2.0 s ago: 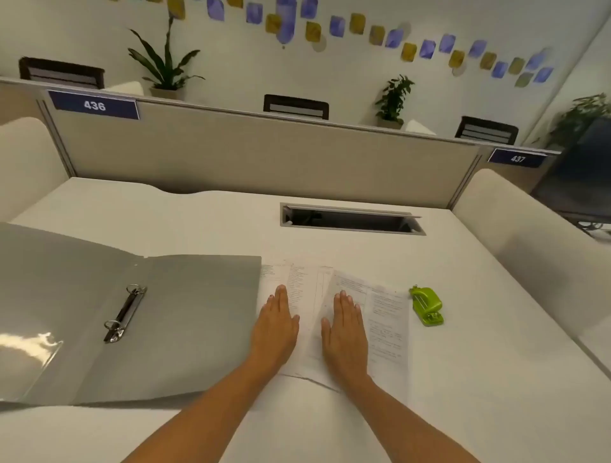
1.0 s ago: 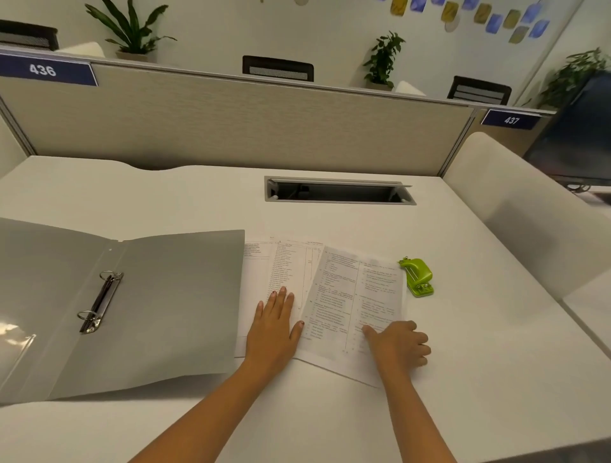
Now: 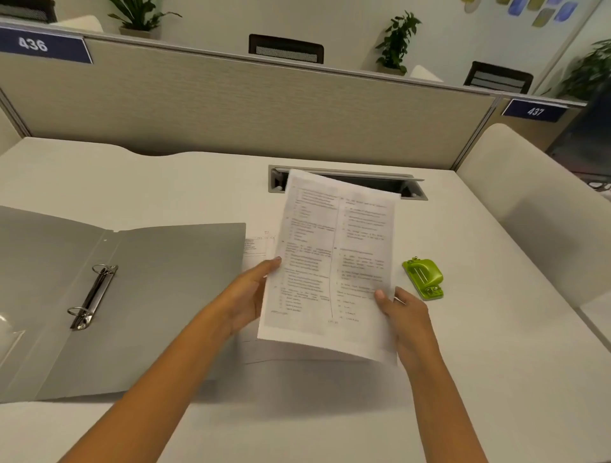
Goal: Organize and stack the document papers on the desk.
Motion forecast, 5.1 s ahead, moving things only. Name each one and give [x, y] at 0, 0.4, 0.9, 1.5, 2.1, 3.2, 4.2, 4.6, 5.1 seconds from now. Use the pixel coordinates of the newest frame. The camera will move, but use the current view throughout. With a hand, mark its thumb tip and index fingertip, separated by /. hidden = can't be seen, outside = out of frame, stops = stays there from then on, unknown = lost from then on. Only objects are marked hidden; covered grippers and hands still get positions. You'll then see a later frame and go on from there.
sheet with two columns of text: [334, 264] [292, 267] [263, 267] [257, 266] [253, 261] hidden hidden hidden hidden
creased sheet with long table: [305, 351] [305, 351] [333, 279] [332, 282] [337, 189] [269, 258] [240, 256] [234, 257] [227, 263]
invoice sheet with short table: [256, 250] [256, 250] [256, 250] [256, 250] [256, 250] [256, 250] [256, 250] [302, 281] [330, 209]
left hand: [281, 263]/[295, 265] [255, 268]/[262, 261] [227, 269]/[233, 262] [221, 267]/[225, 258] [219, 260]/[223, 253] [214, 237]/[238, 238] [201, 253]/[198, 243] [194, 256]/[192, 245] [188, 254]/[188, 241]
right hand: [374, 290]/[372, 286] [374, 283]/[355, 284] [336, 315]/[373, 310] [373, 294]/[385, 283] [393, 227]/[394, 220] [332, 272]/[332, 262] [303, 329]/[341, 320] [312, 318]/[339, 309] [366, 252]/[370, 246]

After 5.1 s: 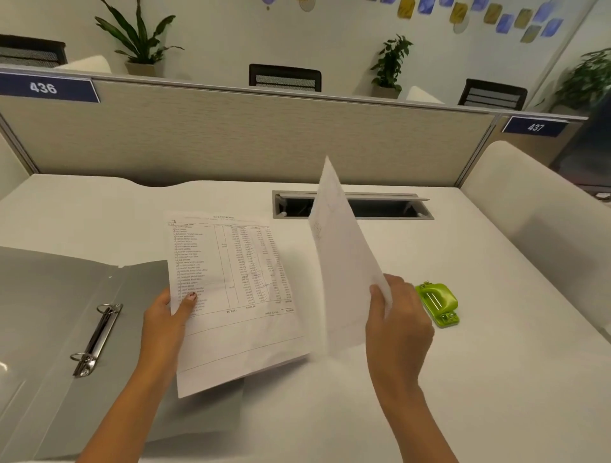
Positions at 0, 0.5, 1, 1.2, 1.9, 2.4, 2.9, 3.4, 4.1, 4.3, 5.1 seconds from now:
creased sheet with long table: [234, 301] [200, 286] hidden hidden hidden hidden hidden hidden hidden hidden hidden
invoice sheet with short table: [346, 263] [276, 272] [276, 296] [285, 299] [339, 242] [339, 266] [339, 270] [325, 248] [363, 253] [373, 274] [376, 298]
left hand: [194, 292]/[194, 278] [219, 290]/[218, 283] [237, 299]/[236, 288] [241, 298]/[246, 289] [274, 254]/[277, 240] [273, 261]/[279, 254] [280, 281]/[280, 272] [267, 269]/[266, 255] [258, 265]/[245, 257] [267, 271]/[263, 261] [284, 283]/[281, 279]
right hand: [378, 286]/[382, 279] [336, 293]/[341, 286] [350, 294]/[347, 292] [349, 310]/[338, 301] [376, 289]/[383, 274] [395, 286]/[392, 273] [391, 300]/[382, 289] [375, 311]/[387, 303] [423, 296]/[428, 284] [437, 297]/[442, 284] [427, 317]/[435, 303]

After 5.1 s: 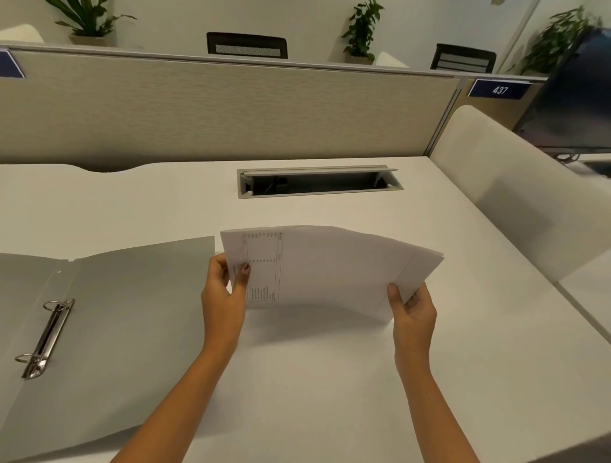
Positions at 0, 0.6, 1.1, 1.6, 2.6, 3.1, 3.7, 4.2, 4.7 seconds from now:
invoice sheet with short table: [329, 270] [331, 274] [314, 238] [314, 242] [326, 238] [326, 249] [325, 244] [295, 215] [321, 233]
left hand: [242, 264]/[239, 259] [248, 268]/[247, 262] [245, 204]/[242, 197] [281, 171]/[288, 164] [254, 232]/[258, 227] [262, 249]/[263, 242] [267, 264]/[269, 257] [256, 254]/[257, 246] [260, 262]/[264, 259]
right hand: [391, 285]/[398, 271] [391, 293]/[397, 279] [402, 255]/[445, 235] [355, 251]/[380, 220] [370, 267]/[382, 255] [370, 279]/[373, 269] [364, 285]/[366, 275] [361, 282]/[369, 264] [361, 274]/[365, 263]

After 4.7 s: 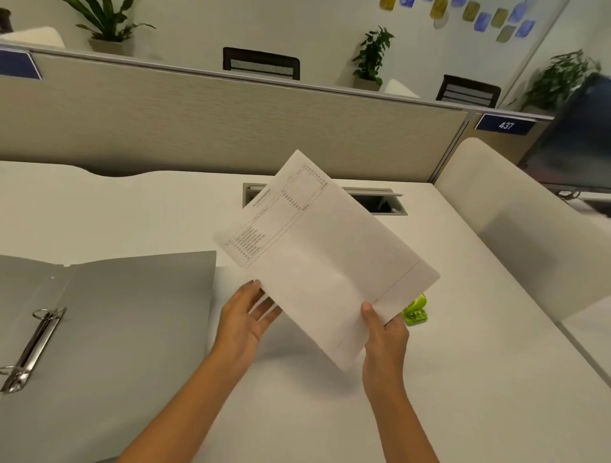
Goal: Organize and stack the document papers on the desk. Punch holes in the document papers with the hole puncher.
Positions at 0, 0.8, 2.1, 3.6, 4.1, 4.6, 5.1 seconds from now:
invoice sheet with short table: [327, 258] [305, 291] [313, 264] [341, 307] [347, 307] [353, 309] [360, 314]
left hand: [263, 284]/[267, 281] [251, 279]/[254, 279] [284, 287]/[279, 279] [315, 296]/[309, 281] [320, 296]/[314, 280] [324, 299]/[318, 283] [328, 302]/[323, 286]
right hand: [364, 303]/[370, 292] [372, 294]/[369, 284] [352, 287]/[347, 287] [418, 285]/[417, 284] [405, 286]/[404, 285] stops

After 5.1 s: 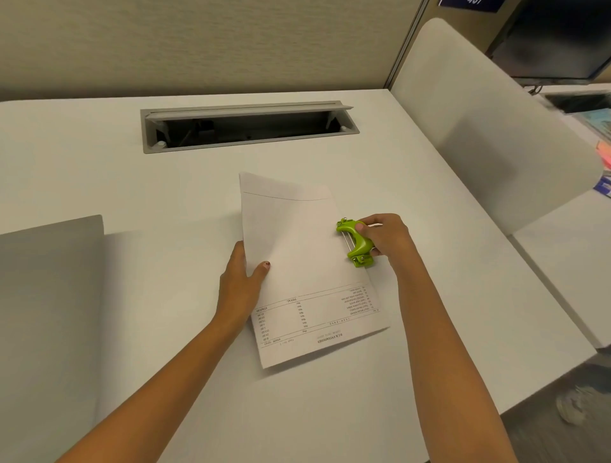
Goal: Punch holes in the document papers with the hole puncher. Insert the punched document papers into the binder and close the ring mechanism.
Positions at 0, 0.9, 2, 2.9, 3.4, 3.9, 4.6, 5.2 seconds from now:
invoice sheet with short table: [304, 265] [301, 269] [300, 271] [300, 272] [286, 278] [251, 268] [142, 253] [111, 319]
left hand: [264, 258]/[257, 239] [265, 262]/[255, 246] [266, 260]/[253, 246] [266, 263]/[256, 249] [250, 270]/[237, 256] [214, 265]/[201, 253] [116, 292]/[79, 280] outside
right hand: [356, 223]/[357, 223] [352, 230]/[365, 235] [352, 230]/[370, 241] [355, 224]/[376, 227] [353, 224]/[375, 224] [354, 220]/[359, 224] [242, 309]/[249, 289] [217, 299]/[210, 272]

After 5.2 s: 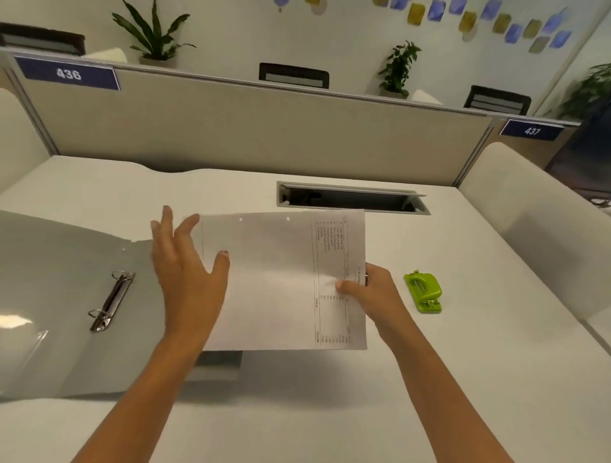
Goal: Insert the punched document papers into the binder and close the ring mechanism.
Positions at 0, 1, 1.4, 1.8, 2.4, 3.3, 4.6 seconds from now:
invoice sheet with short table: [277, 282] [247, 263] [246, 274] [240, 261] [188, 283] [195, 296] [197, 298]
gray ring binder: [107, 308] [107, 308] [107, 308] [107, 308] [107, 308] [90, 312] [88, 311]
left hand: [222, 250]/[201, 217] [204, 226]/[207, 226] [195, 259]/[194, 255] [116, 279]/[128, 270] [90, 307]/[96, 303] [104, 313]/[106, 309] [112, 315]/[112, 312]
right hand: [339, 283]/[336, 268] [327, 264]/[319, 250] [285, 285]/[284, 274] [273, 278]/[273, 268] [212, 296]/[217, 293] [219, 305]/[225, 305] [219, 306]/[226, 306]

